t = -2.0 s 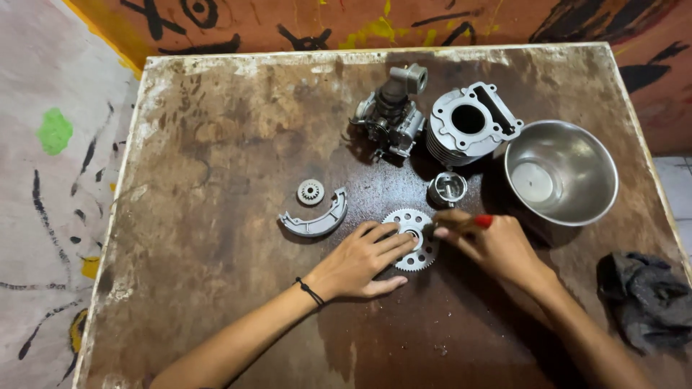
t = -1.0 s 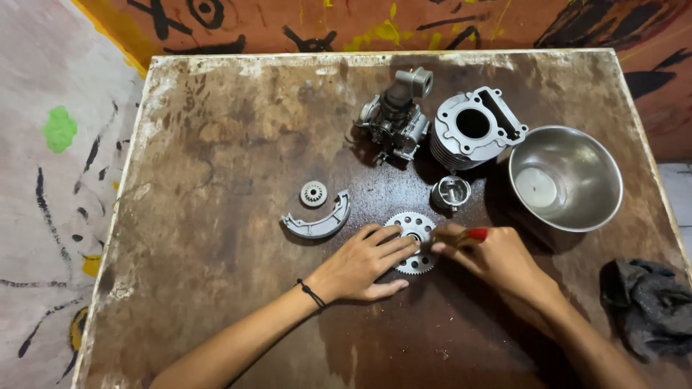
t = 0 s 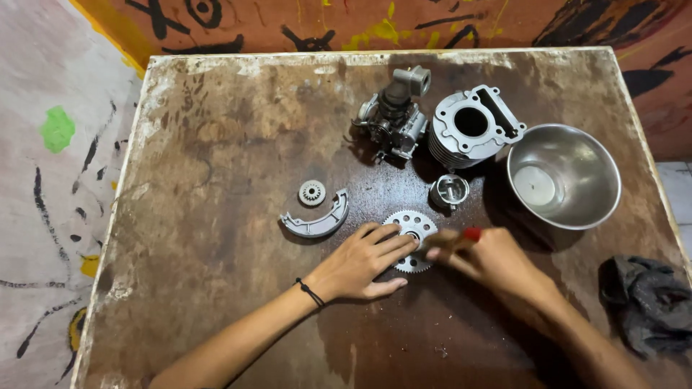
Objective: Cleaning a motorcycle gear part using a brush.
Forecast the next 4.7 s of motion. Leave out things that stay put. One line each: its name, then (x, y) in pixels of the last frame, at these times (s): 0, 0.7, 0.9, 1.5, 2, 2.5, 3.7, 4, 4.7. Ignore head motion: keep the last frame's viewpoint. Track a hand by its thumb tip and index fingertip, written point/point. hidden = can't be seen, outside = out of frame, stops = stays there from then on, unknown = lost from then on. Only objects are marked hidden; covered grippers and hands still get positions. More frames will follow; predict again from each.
right hand: (436, 257)/(431, 242) (437, 254)/(435, 240) (435, 269)/(425, 250) (439, 248)/(440, 231) (433, 271)/(424, 253) (442, 248)/(438, 228) (435, 258)/(433, 243) (428, 273)/(423, 257) (422, 270)/(421, 256)

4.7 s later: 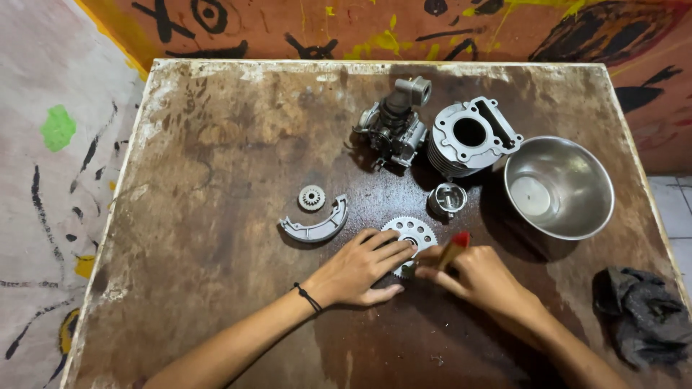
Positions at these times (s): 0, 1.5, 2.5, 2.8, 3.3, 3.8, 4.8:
wooden brush with red tip: (440, 258) (447, 244) (434, 264) (438, 257) (444, 248) (450, 241) (445, 244)
right hand: (422, 274)/(421, 260) (430, 253)/(433, 240) (420, 279)/(422, 265) (426, 262)/(429, 247) (430, 255)/(432, 242) (433, 243)/(440, 230) (429, 252)/(433, 237)

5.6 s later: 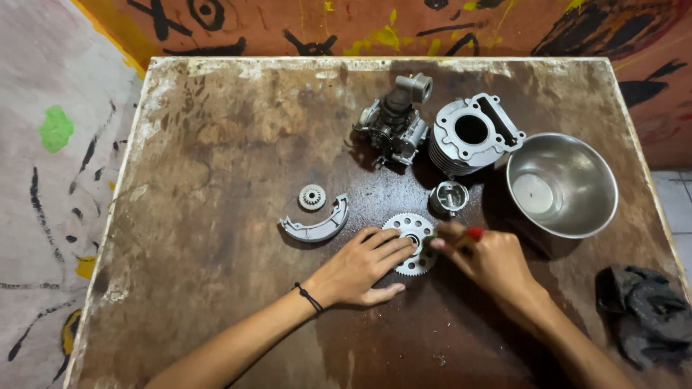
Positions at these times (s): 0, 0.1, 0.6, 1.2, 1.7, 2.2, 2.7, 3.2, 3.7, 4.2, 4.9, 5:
wooden brush with red tip: (453, 240) (442, 258) (448, 240) (438, 266) (449, 241) (441, 261) (443, 249) (452, 241) (447, 250) (453, 238) (445, 246) (436, 258)
right hand: (437, 244)/(441, 231) (426, 270)/(426, 255) (434, 250)/(436, 237) (423, 283)/(417, 267) (437, 251)/(437, 235) (428, 275)/(426, 261) (433, 263)/(432, 248) (439, 248)/(438, 231) (429, 266)/(429, 253) (434, 246)/(438, 233) (428, 253)/(431, 238) (425, 270)/(432, 259)

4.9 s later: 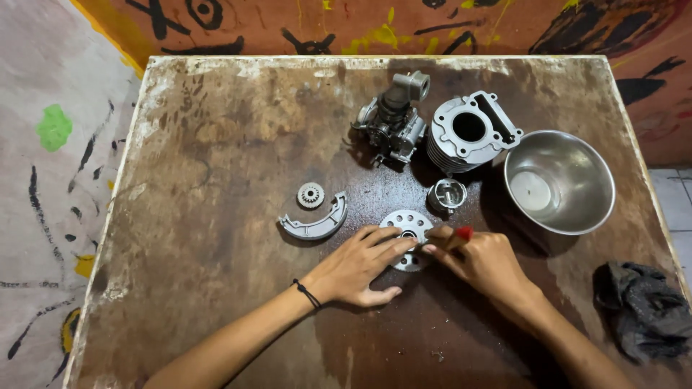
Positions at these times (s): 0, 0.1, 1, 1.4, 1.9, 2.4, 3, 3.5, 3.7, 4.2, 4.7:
large silver gear with holes: (407, 240) (407, 240) (408, 239) (408, 240) (407, 241) (406, 241) (402, 243) (406, 246) (402, 249) (421, 255) (418, 241)
wooden brush with red tip: (444, 243) (436, 256) (446, 238) (450, 237) (434, 254) (442, 247) (428, 207) (439, 207) (446, 228) (504, 228) (462, 232)
left hand: (398, 292)/(413, 241) (397, 291)/(413, 240) (397, 289)/(414, 240) (398, 289)/(414, 241) (396, 289)/(412, 241) (397, 283)/(412, 241) (401, 275)/(394, 208) (399, 280)/(391, 204) (397, 268)/(403, 234) (407, 259)/(417, 253) (391, 256)/(410, 195)
right hand: (427, 250)/(431, 236) (425, 268)/(432, 256) (433, 248)/(434, 235) (434, 246)/(437, 231) (424, 267)/(420, 249) (429, 268)/(426, 252) (422, 228)/(430, 211) (434, 221)/(431, 213) (439, 247)/(432, 230) (484, 242)/(477, 225) (453, 243)/(448, 225)

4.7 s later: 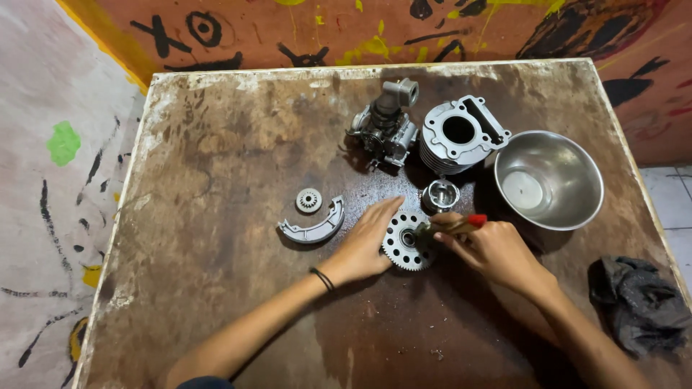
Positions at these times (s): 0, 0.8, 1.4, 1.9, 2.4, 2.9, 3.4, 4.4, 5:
wooden brush with red tip: (450, 228) (402, 246) (403, 248) (400, 242) (397, 241) (398, 230) (416, 211) (441, 215) (428, 210)
left hand: (384, 255)/(401, 195) (398, 279)/(402, 193) (393, 275)/(401, 194) (401, 274)/(404, 191) stops
right hand: (441, 238)/(437, 222) (396, 254)/(389, 236) (400, 261)/(396, 241) (398, 261)/(395, 246) (406, 259)/(392, 237) (398, 243)/(392, 228) (416, 223)/(412, 213) (436, 226)/(433, 216) (424, 221)/(428, 216)

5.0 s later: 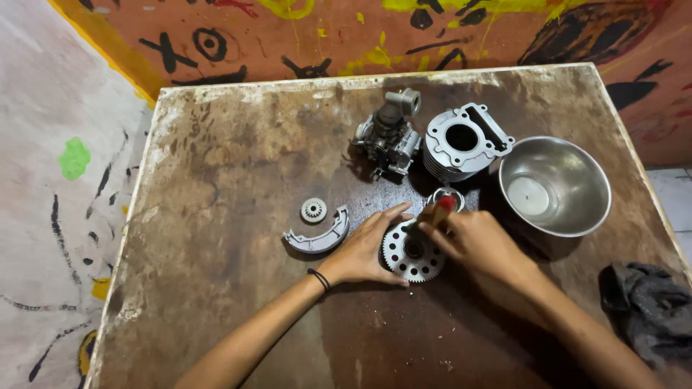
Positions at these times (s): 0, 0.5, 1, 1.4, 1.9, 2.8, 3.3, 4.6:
wooden brush with red tip: (432, 219) (443, 222) (435, 253) (443, 242) (445, 240) (434, 262) (443, 243) (436, 254)
right hand: (428, 231)/(432, 226) (440, 234)/(441, 225) (435, 265)/(433, 253) (437, 249)/(437, 238) (438, 248)/(436, 237) (425, 280)/(421, 268) (439, 254)/(431, 241) (433, 267)/(427, 256)

